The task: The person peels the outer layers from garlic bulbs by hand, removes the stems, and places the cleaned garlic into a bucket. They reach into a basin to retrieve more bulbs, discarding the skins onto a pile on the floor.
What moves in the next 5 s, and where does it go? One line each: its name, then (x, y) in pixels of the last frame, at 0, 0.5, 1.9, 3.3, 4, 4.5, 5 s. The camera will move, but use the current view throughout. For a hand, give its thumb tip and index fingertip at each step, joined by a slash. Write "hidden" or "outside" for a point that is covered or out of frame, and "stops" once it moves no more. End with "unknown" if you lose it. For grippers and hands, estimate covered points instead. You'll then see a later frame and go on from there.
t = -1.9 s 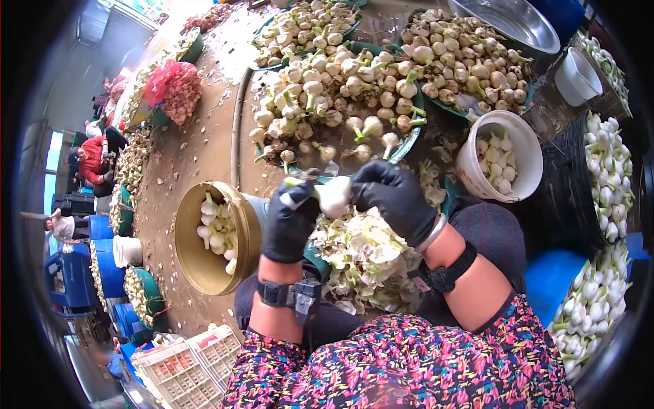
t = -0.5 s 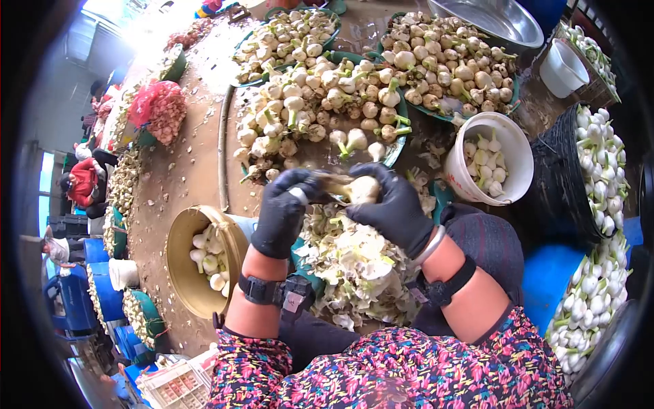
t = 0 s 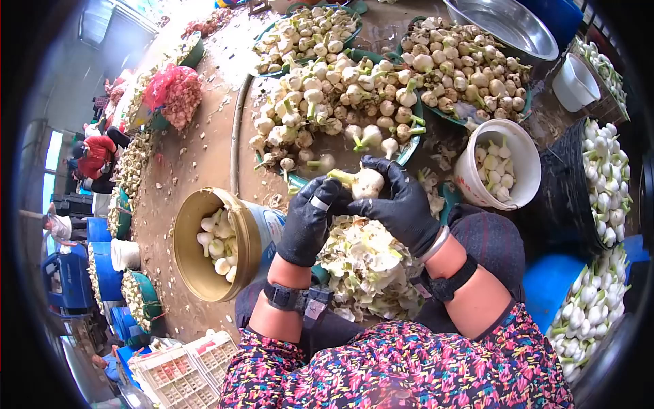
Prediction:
garlic bulb with green stem: (367, 184) (369, 184) (356, 211) (358, 189) (353, 187) (345, 184) (353, 186)
small peeling knife: hidden hidden (330, 187) (343, 171) hidden hidden hidden
left hand: (340, 191)/(347, 184) (340, 195)/(346, 179) (326, 201)/(335, 195) (351, 204)/(347, 170) (344, 201)/(343, 164) (329, 195)/(337, 168) (351, 208)/(346, 164)
right hand: (352, 204)/(363, 165) (357, 204)/(365, 168) (361, 223)/(349, 197) (381, 181)/(378, 179) (388, 175)/(387, 168) (389, 191)/(382, 187) (372, 192)/(372, 189)

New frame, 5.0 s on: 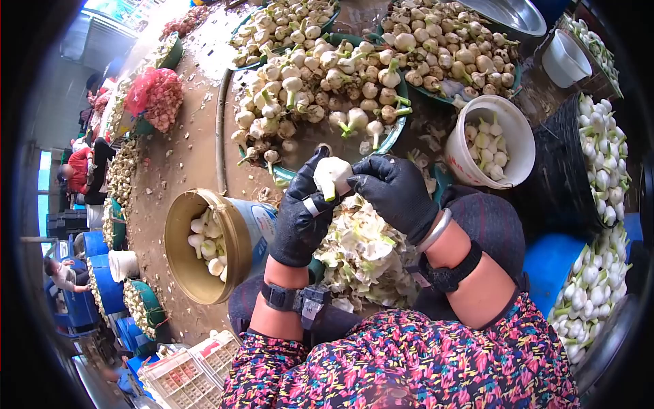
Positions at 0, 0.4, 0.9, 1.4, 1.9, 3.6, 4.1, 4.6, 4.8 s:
garlic bulb with green stem: (333, 176) (347, 196) (339, 196) (303, 186) hidden hidden hidden hidden hidden
garlic bulb with green stem: (321, 152) (321, 152) (321, 152) (321, 152) (321, 152) (341, 185) (338, 223) (336, 214) (297, 187)
left hand: (332, 200)/(324, 153) (341, 216)/(342, 169) (349, 215)/(339, 169) (294, 202)/(294, 167) (293, 170)/(294, 155) (315, 199)/(319, 180) (318, 201)/(321, 184) (317, 204)/(320, 193) (282, 195)/(285, 190)
right hand: (354, 181)/(355, 178) (377, 161)/(372, 161) (355, 191)/(356, 187) (357, 244)/(357, 236) (360, 231)/(354, 229) (334, 208)/(338, 161) (349, 196)/(327, 211) (333, 198)/(326, 185) (347, 244)/(338, 230)

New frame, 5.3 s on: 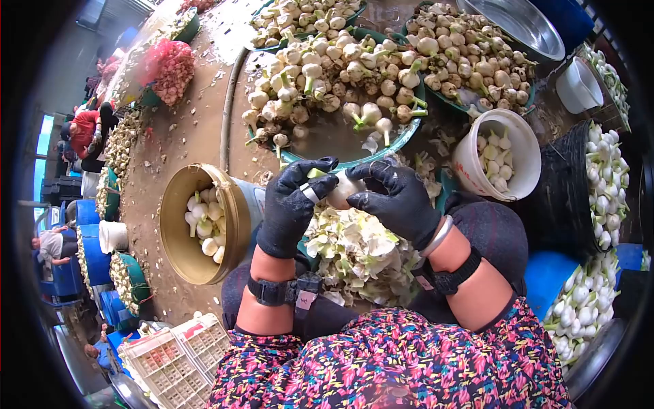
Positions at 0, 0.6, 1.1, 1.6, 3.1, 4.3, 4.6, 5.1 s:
garlic bulb with green stem: (342, 190) (309, 170) hidden hidden hidden hidden hidden hidden
small garlic bulb with green stem: (384, 126) (384, 126) (384, 126) (384, 126) (386, 166) (368, 174) (365, 178) (361, 205)
left hand: (329, 182)/(329, 164) (284, 161)/(291, 157) (249, 175)/(242, 150) (360, 242)/(357, 228) (373, 180)/(384, 171) (349, 185)/(354, 168) (347, 186)/(352, 169) (335, 184)/(335, 154)
right hand: (357, 201)/(354, 179) (376, 221)/(374, 215) (374, 212)/(370, 193) (421, 158)/(422, 144) (392, 177)/(384, 146) (363, 186)/(369, 160) (354, 193)/(365, 159) (364, 178)/(350, 198)

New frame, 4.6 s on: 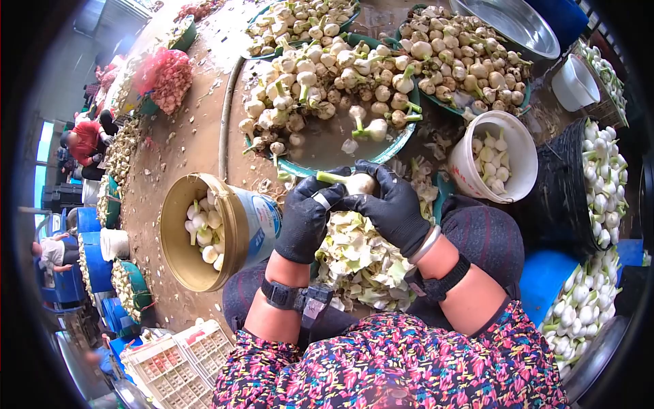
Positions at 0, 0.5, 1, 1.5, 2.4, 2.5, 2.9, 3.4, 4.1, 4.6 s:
small garlic bulb with green stem: (359, 185) (355, 212) (325, 182) (309, 180) hidden hidden hidden hidden hidden hidden
garlic bulb with long green stem: (358, 113) (358, 113) (358, 113) (358, 113) (362, 115) (362, 111) (362, 175) (357, 177) (363, 176) (351, 232)
left hand: (339, 195)/(344, 177) (327, 193)/(327, 163) (305, 181)/(312, 174) (280, 187)/(284, 170) (352, 136)/(356, 130) (342, 139)/(354, 130) (319, 175)/(330, 158) (330, 190)/(329, 175) (339, 190)/(337, 166) (344, 200)/(350, 183)
right hand: (346, 201)/(357, 167) (355, 186)/(342, 206) (353, 237)/(349, 228) (347, 232)/(357, 225) (380, 193)/(383, 166) (382, 183)/(387, 151) (346, 201)/(356, 150) (342, 193)/(355, 159) (349, 185)/(356, 165) (342, 207)/(335, 230)

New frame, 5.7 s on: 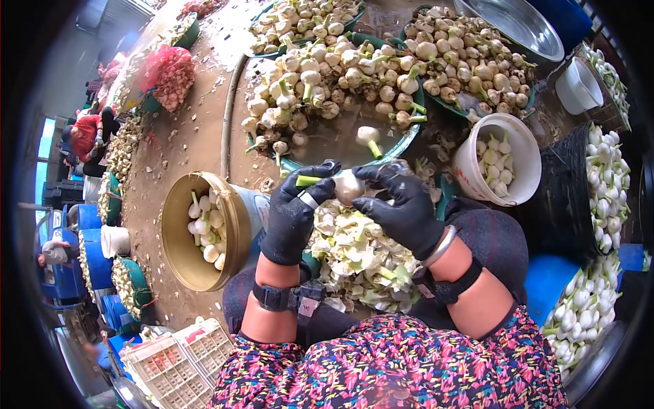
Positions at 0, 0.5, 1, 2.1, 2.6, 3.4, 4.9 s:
garlic bulb with long green stem: (347, 186) (345, 203) (332, 193) (214, 183) hidden hidden hidden
large garlic bulb with green stem: (368, 136) (368, 136) (368, 136) (368, 136) (365, 137) (334, 211) (308, 264)
left hand: (327, 186)/(330, 169) (344, 197)/(343, 187) (308, 179)/(316, 172) (201, 180)/(199, 170) (388, 151)/(380, 144) (305, 209)/(311, 191) (276, 291)/(267, 258)
right hand: (361, 201)/(361, 179) (360, 208)/(361, 202) (361, 216)/(368, 210) (383, 255)/(380, 252) (383, 208)/(369, 193) (325, 237)/(321, 192) (294, 277)/(286, 250)

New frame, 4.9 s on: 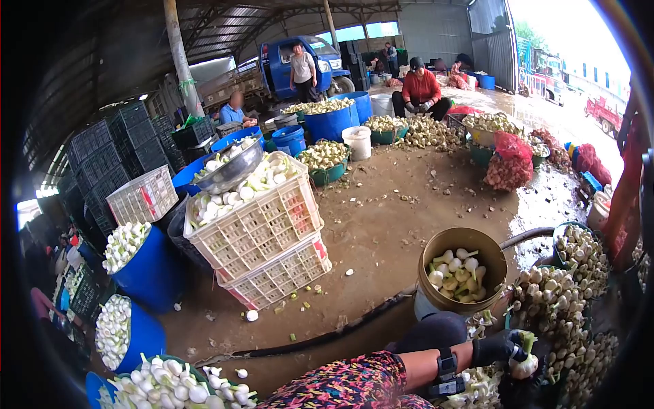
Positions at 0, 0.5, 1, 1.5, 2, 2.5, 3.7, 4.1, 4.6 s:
large garlic bulb with green stem: (523, 363) (536, 354) (526, 377) (545, 378) (537, 360) (546, 364) (556, 358) (557, 344) (551, 347)
left hand: (524, 355)/(534, 342) (526, 349)/(533, 341) (532, 356)/(535, 350) (396, 227)/(396, 223) (196, 182)/(199, 178) (365, 161)/(377, 166) (556, 345)/(559, 343) (555, 333)/(553, 332) (548, 340)/(550, 334)
right hand: (526, 360)/(526, 349) (535, 357)/(535, 346) (536, 362)/(530, 365) (557, 389)/(548, 380) (558, 367)/(543, 358) (565, 366)/(555, 353) (563, 356)/(565, 351) (512, 387)/(518, 377) (537, 374)/(539, 369)

